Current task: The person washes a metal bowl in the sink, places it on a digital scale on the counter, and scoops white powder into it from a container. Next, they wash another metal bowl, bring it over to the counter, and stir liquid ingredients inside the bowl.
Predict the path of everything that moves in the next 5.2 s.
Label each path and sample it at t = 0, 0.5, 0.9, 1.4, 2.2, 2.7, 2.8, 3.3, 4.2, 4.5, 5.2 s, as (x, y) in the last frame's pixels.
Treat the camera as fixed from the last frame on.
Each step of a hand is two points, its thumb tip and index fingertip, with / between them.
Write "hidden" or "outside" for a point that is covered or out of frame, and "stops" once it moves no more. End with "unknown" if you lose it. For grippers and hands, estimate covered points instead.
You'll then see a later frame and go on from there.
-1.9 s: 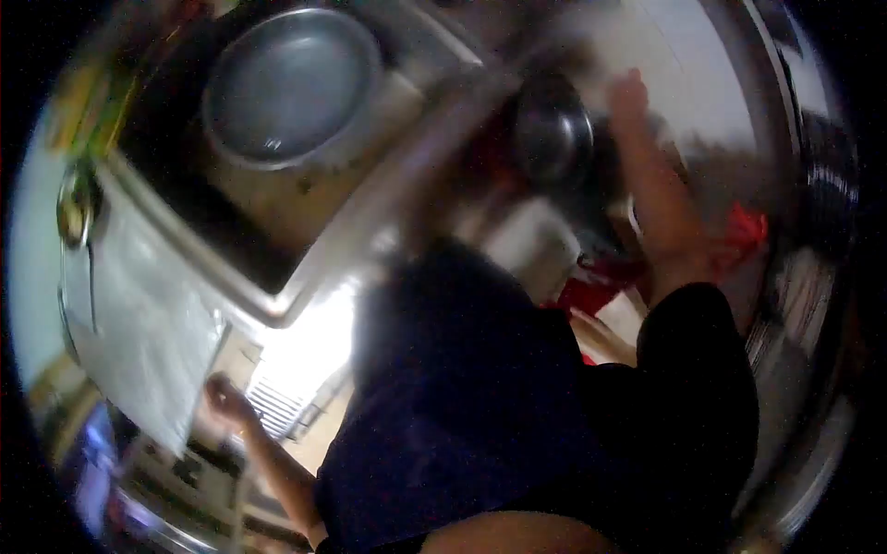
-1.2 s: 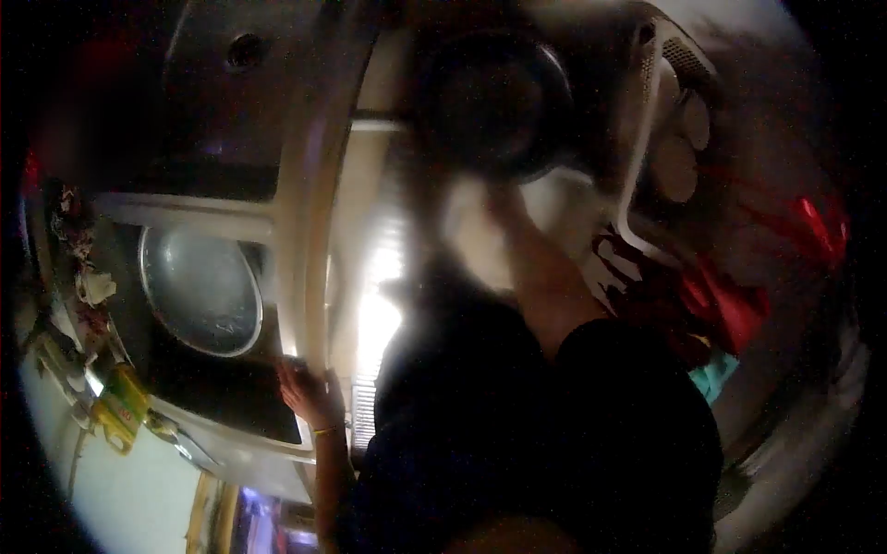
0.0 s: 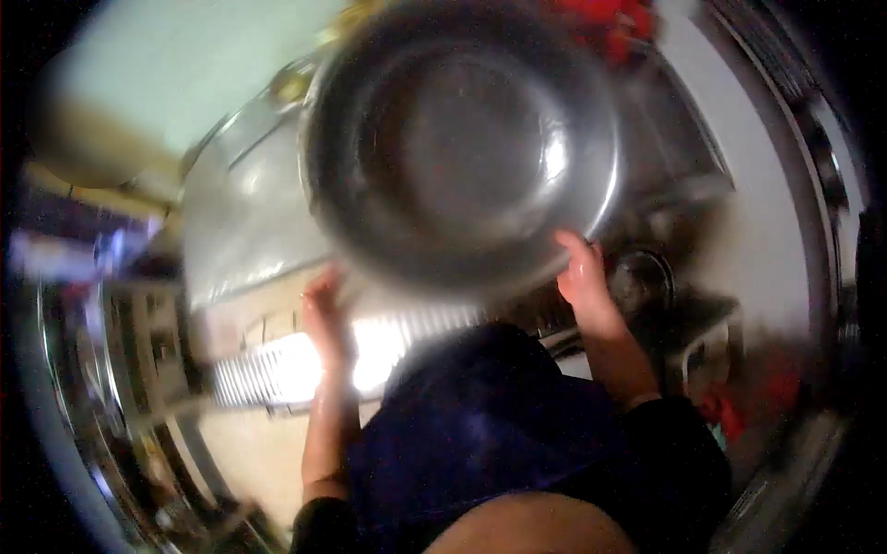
large steel basin: (462, 145) (189, 382) (186, 428) (184, 482) (203, 552) outside outside outside outside outside outside
left hand: (306, 299)/(329, 277) (234, 501)/(225, 502) (218, 502)/(220, 506) (210, 524)/(217, 530) outside outside outside outside outside outside outside
right hand: (558, 236)/(557, 224) (237, 357)/(231, 335) (180, 380)/(183, 376) (151, 440)/(156, 438) (171, 526)/(173, 523) outside outside outside outside outside outside

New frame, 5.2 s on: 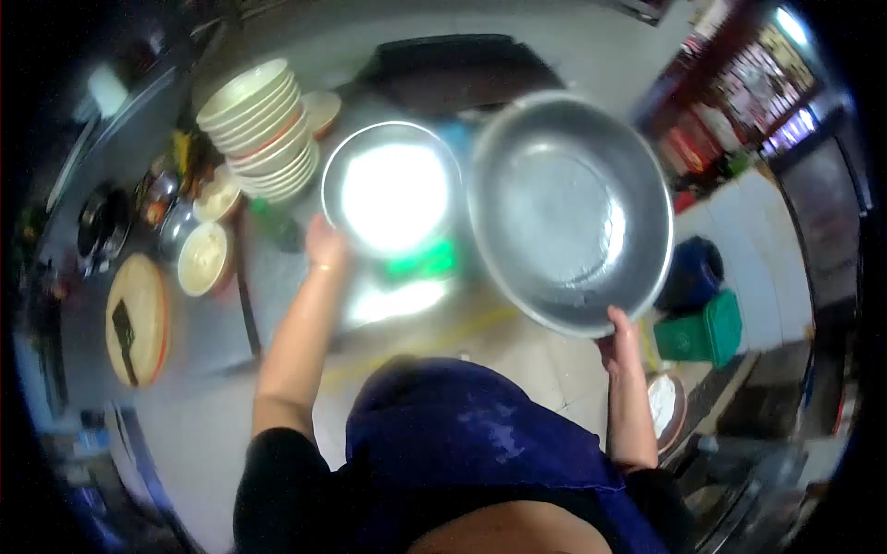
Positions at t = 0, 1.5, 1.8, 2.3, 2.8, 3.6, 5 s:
large steel basin: (570, 213) (408, 161) stops
small shallow steel bowl: (392, 190) (208, 345) (208, 345) (208, 345) (208, 345) (208, 347) (136, 315)
left hand: (342, 234)/(327, 215) (229, 394)/(239, 400) (292, 396)/(299, 393) (373, 485)/(364, 486) (375, 455)/(370, 452) (316, 499)/(321, 498) (152, 387)/(154, 385)
right hand: (609, 309)/(603, 302) (550, 284)/(554, 259) (506, 251)/(513, 217) (489, 245)/(500, 216) (506, 240)/(517, 213) (256, 373)/(240, 342) (73, 270)/(63, 262)

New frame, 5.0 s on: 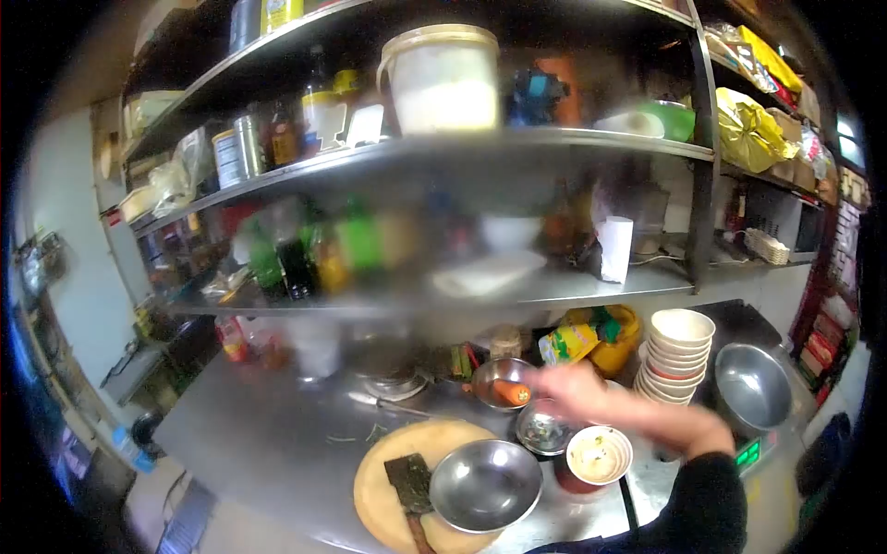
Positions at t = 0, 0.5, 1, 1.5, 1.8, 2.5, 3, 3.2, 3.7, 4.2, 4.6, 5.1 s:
plastic tub of white powder: (443, 86) (442, 86) (570, 173) (738, 384) (698, 503) (666, 480) (676, 472) stops
round yellowish plastic lid: (439, 39) (425, 38) (552, 151) (689, 378) (711, 464) (684, 469) (697, 458) (701, 454) (641, 454) (635, 462) (647, 460) (645, 458)
left hand: (394, 553)/(391, 551) (355, 496)/(356, 496) unknown
right hand: (538, 403)/(522, 381) (409, 50)/(430, 29) unknown

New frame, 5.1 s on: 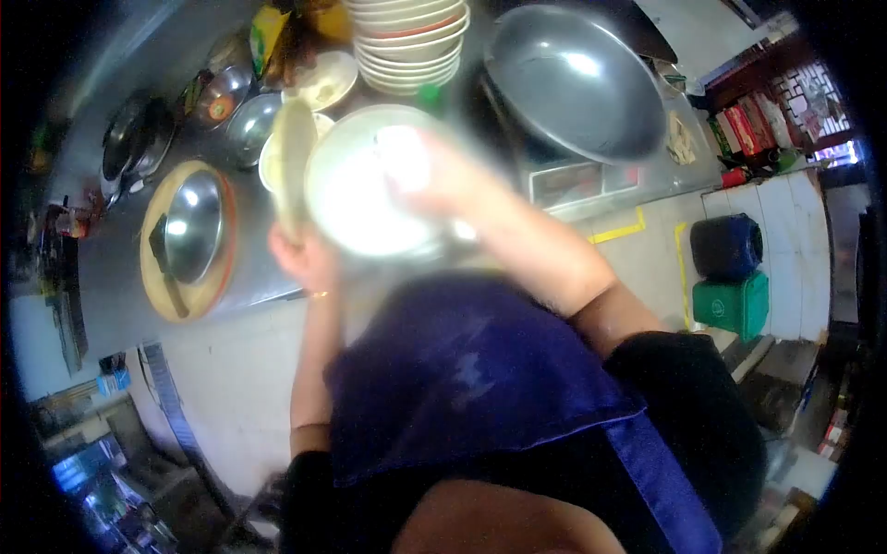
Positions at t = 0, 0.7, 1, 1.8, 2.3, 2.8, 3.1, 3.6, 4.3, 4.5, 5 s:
round yellowish plastic lid: (291, 169) (255, 282) (263, 283) (250, 267) (284, 229) (283, 236) (278, 249) (279, 249) (269, 246) (275, 206) (402, 177)
left hand: (302, 229)/(281, 218) (265, 332)/(239, 328) (265, 335)/(246, 328) (249, 318)/(230, 311) (297, 275)/(269, 262) (286, 284)/(259, 272) (277, 297)/(256, 287) (273, 296)/(255, 283) (262, 288)/(244, 279) (292, 254)/(267, 242) (411, 239)/(419, 211)
right hand: (390, 147)/(381, 151) (581, 50)/(580, 46) (585, 43)/(586, 41) (570, 92)/(575, 66) (434, 212)/(437, 212) (397, 172)/(386, 176) (534, 35)/(526, 37) (589, 81)/(596, 67) (591, 107)/(594, 83) (588, 98)/(598, 65) (500, 153)/(480, 128)

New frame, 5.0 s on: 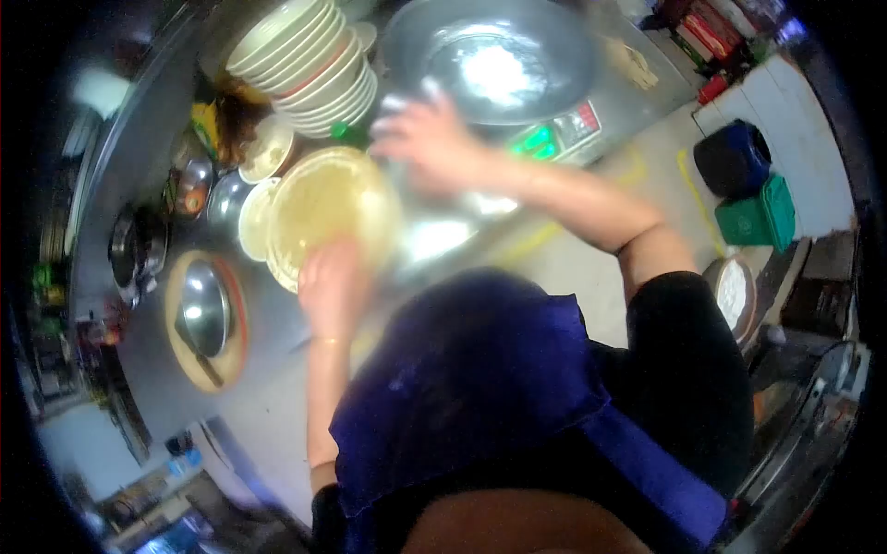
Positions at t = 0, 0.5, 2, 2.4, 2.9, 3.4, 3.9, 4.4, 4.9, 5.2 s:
plastic tub of white powder: (344, 229) (345, 240) (251, 308) hidden hidden hidden hidden hidden hidden hidden
round yellowish plastic lid: (330, 219) (335, 222) (165, 312) hidden hidden hidden hidden hidden hidden hidden
left hand: (360, 270)/(354, 244) (369, 291)/(358, 265) (228, 369)/(229, 317) unknown
right hand: (412, 160)/(381, 146) (399, 236)/(373, 222) (211, 357)/(168, 352) (202, 165)/(161, 119) (407, 35)/outside outside (469, 26)/outside (433, 8)/outside (258, 403)/(237, 397) (285, 538)/(275, 542)

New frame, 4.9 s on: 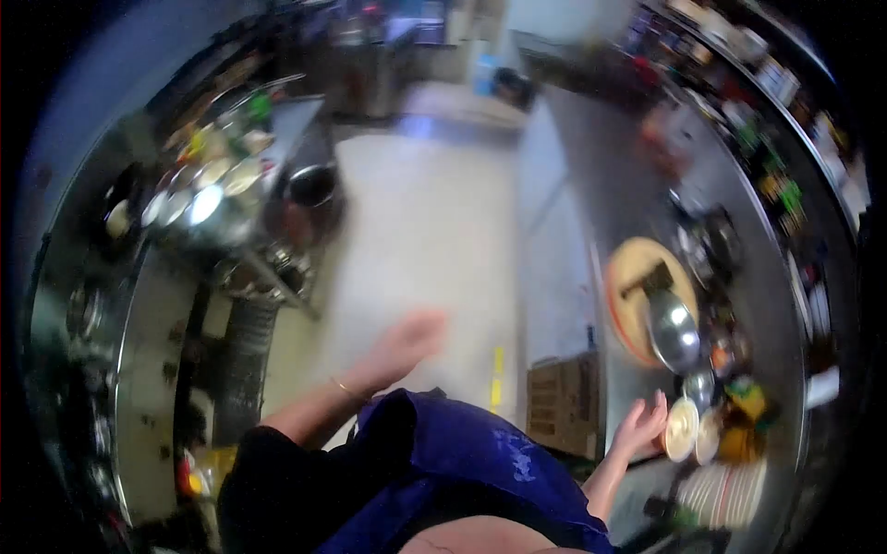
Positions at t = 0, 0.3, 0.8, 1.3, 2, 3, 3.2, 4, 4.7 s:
small steel pot of white granules: (205, 205) (205, 205) (205, 205) (204, 205) (206, 214) (499, 498) (557, 517) outside outside
left hand: (436, 345)/(441, 320) (287, 328)/(285, 312) (189, 264)/(191, 261) (188, 235)/(189, 236) (192, 234)/(198, 225) (475, 469)/(492, 467) (533, 477)/(542, 474) outside outside
right hand: (641, 403)/(658, 392) (491, 244)/(493, 223) (271, 184)/(267, 176) (225, 202)/(230, 200) (219, 215)/(227, 198) (492, 533)/(516, 528) (551, 549)/(573, 545) outside outside

